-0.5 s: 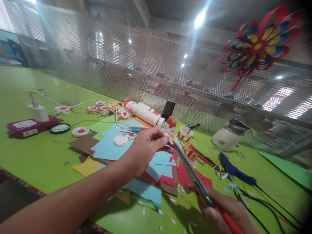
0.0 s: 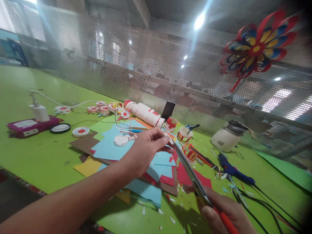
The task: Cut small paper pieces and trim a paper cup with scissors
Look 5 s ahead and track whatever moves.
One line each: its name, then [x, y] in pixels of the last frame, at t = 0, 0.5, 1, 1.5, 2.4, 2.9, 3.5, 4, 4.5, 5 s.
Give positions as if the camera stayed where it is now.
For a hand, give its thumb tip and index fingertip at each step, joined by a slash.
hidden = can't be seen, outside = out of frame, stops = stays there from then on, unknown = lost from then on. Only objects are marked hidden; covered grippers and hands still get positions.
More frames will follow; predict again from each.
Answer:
red-handled scissors: hidden [204, 193] [203, 190] [202, 191] [205, 185] [198, 184] [196, 179] [198, 177] [201, 177] [221, 173]
small white paper piece: [170, 139] [170, 141] [172, 143] [173, 145] [174, 152] [164, 139] hidden hidden hidden hidden
left hand: [172, 138]/[169, 142] [172, 140]/[170, 143] [173, 139]/[171, 146] [175, 142]/[172, 148] [177, 152]/[170, 151] [165, 138]/[164, 136] [156, 144]/[152, 147] [149, 152]/[150, 154] [150, 145]/[148, 146] [173, 160]/[170, 158]

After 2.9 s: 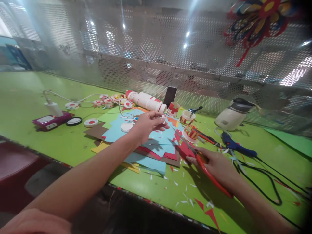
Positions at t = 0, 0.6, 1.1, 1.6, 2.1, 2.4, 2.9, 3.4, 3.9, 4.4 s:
red-handled scissors: [198, 157] [196, 153] [198, 151] [201, 150] [219, 145] [217, 146] [207, 151] [202, 144] [206, 149] [208, 145]
small white paper piece: hidden hidden hidden hidden hidden hidden [176, 131] [170, 118] [186, 153] [190, 149]
left hand: [165, 119]/[164, 117] [158, 126]/[155, 129] [153, 135]/[154, 137] [153, 128]/[152, 130] [176, 140]/[173, 139] [176, 140]/[176, 142] [178, 128]/[176, 130] [174, 118]/[173, 119] [189, 152]/[189, 153] [192, 150]/[190, 152]
right hand: [189, 156]/[190, 153] [191, 155]/[193, 146] [193, 153]/[193, 142] [195, 151]/[195, 143] [209, 144]/[209, 138] [209, 145]/[208, 138] [202, 153]/[195, 144] [195, 145]/[190, 139] [190, 150]/[190, 139] [192, 149]/[194, 138]

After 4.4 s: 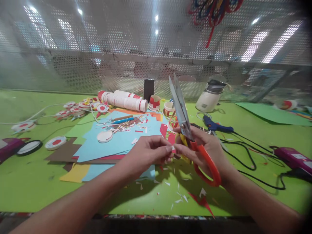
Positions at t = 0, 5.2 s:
red-handled scissors: [191, 140] [195, 149]
small white paper piece: [173, 150] [174, 158]
left hand: [175, 151]/[174, 153] [177, 157]/[170, 161]
right hand: [176, 148]/[175, 135] [177, 155]/[174, 145]

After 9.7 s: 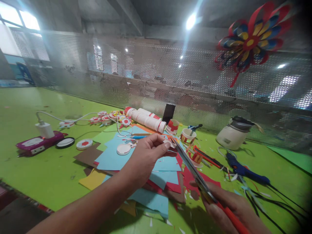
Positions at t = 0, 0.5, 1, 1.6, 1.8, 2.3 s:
right hand: [204, 203]/[189, 189] [202, 202]/[194, 201] [203, 203]/[192, 197] [204, 203]/[191, 197] [201, 203]/[189, 186] [204, 194]/[193, 184]

